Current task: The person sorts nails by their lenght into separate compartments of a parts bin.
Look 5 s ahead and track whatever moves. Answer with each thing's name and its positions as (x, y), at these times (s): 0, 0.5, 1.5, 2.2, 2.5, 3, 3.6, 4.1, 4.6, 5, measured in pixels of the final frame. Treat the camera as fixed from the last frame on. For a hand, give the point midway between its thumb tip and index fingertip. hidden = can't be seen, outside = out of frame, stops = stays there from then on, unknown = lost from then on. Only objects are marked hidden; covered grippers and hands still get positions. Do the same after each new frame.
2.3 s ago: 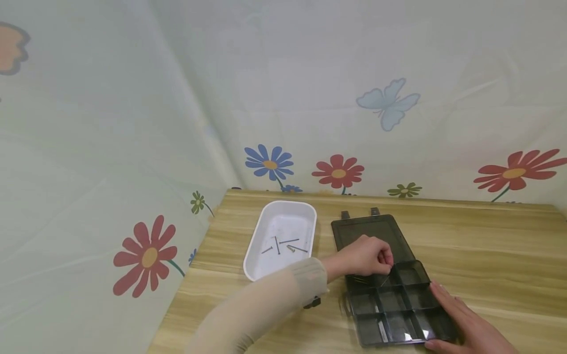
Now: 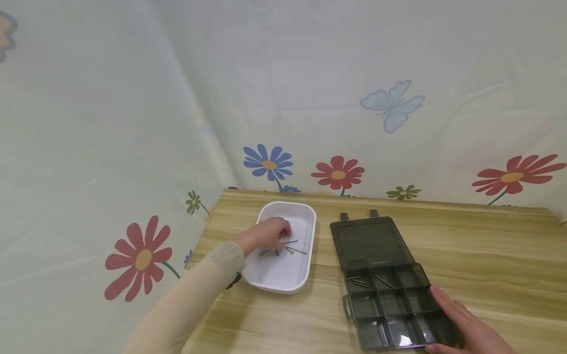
long silver nail: (289, 242) (289, 242) (290, 239) (312, 232) (338, 238) (380, 259) (393, 275) (386, 280) stops
left hand: (281, 239) (281, 241) (280, 239) (304, 231) (325, 237) (364, 255) (379, 271) (373, 267) (333, 244) (302, 234)

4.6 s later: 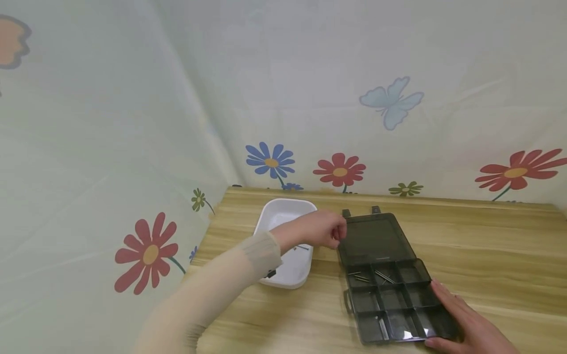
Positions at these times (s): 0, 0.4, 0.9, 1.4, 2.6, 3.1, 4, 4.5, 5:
short brass nail: (267, 248) (267, 248) (267, 248) hidden hidden hidden (358, 264) (364, 272) (360, 275)
left hand: (333, 240) (303, 231) (280, 234) (271, 241) (269, 244) (279, 237) (349, 260) (354, 265) (328, 244)

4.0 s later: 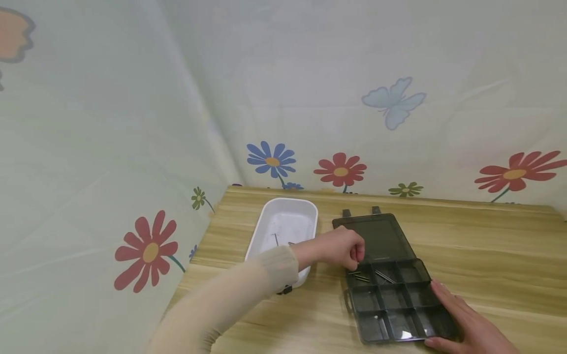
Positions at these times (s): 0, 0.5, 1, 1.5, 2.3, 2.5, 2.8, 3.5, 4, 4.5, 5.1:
short brass nail: (359, 264) (365, 272) (361, 275) (361, 275) (361, 275) (361, 275) (361, 275) hidden hidden hidden hidden
long silver nail: (276, 240) (276, 240) (276, 240) (276, 240) (276, 240) (276, 240) (277, 243) (281, 245) (286, 242) (305, 236) (350, 248)
left hand: (350, 260) (355, 265) (329, 244) (299, 233) (274, 238) (273, 239) (273, 241) (275, 244) (279, 241) (299, 237) (352, 247)

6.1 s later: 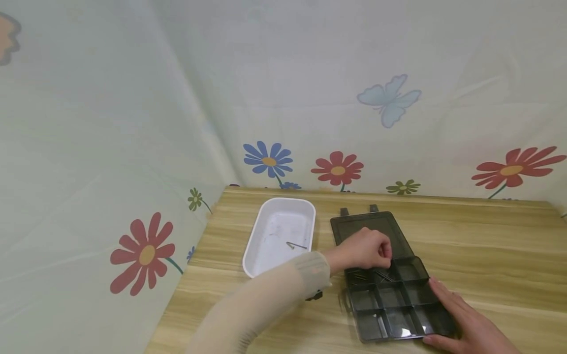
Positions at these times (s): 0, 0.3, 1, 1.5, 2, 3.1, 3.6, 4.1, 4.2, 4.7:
short brass nail: (290, 246) (290, 246) (290, 246) (290, 246) (290, 246) (290, 247) (289, 251) (291, 248) (295, 249) (319, 256)
left hand: (380, 259) (378, 260) (364, 249) (329, 235) (297, 233) (283, 246) (282, 249) (283, 246) (287, 244) (322, 247)

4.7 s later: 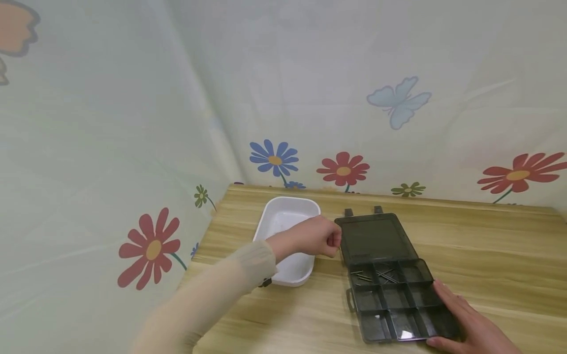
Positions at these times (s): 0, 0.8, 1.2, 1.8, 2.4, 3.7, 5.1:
short brass nail: (323, 255) (368, 268) (366, 274) (364, 276) hidden hidden hidden
long silver nail: (302, 244) (302, 244) (302, 244) (302, 244) (302, 244) (303, 246) (312, 234)
left hand: (327, 246) (356, 265) (355, 266) (328, 242) (302, 235) (296, 245) (303, 234)

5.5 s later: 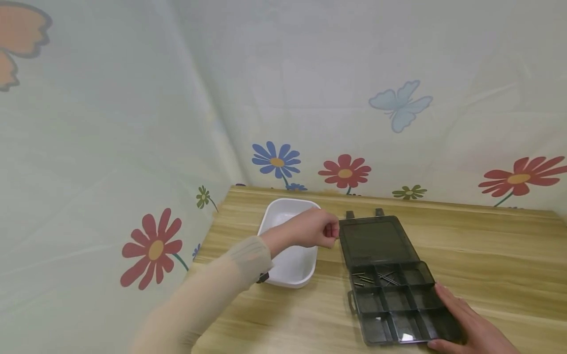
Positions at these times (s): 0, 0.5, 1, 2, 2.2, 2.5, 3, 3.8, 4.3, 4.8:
long silver nail: (338, 239) (365, 251) (393, 264) (390, 278) stops
left hand: (326, 238) (364, 251) (382, 259) (384, 267) (382, 262) (377, 255) (358, 236) (343, 235) stops
right hand: (420, 307) (419, 306) (420, 307) (420, 307) (420, 307) (422, 306) (425, 270) (413, 234) (405, 232) (402, 231)

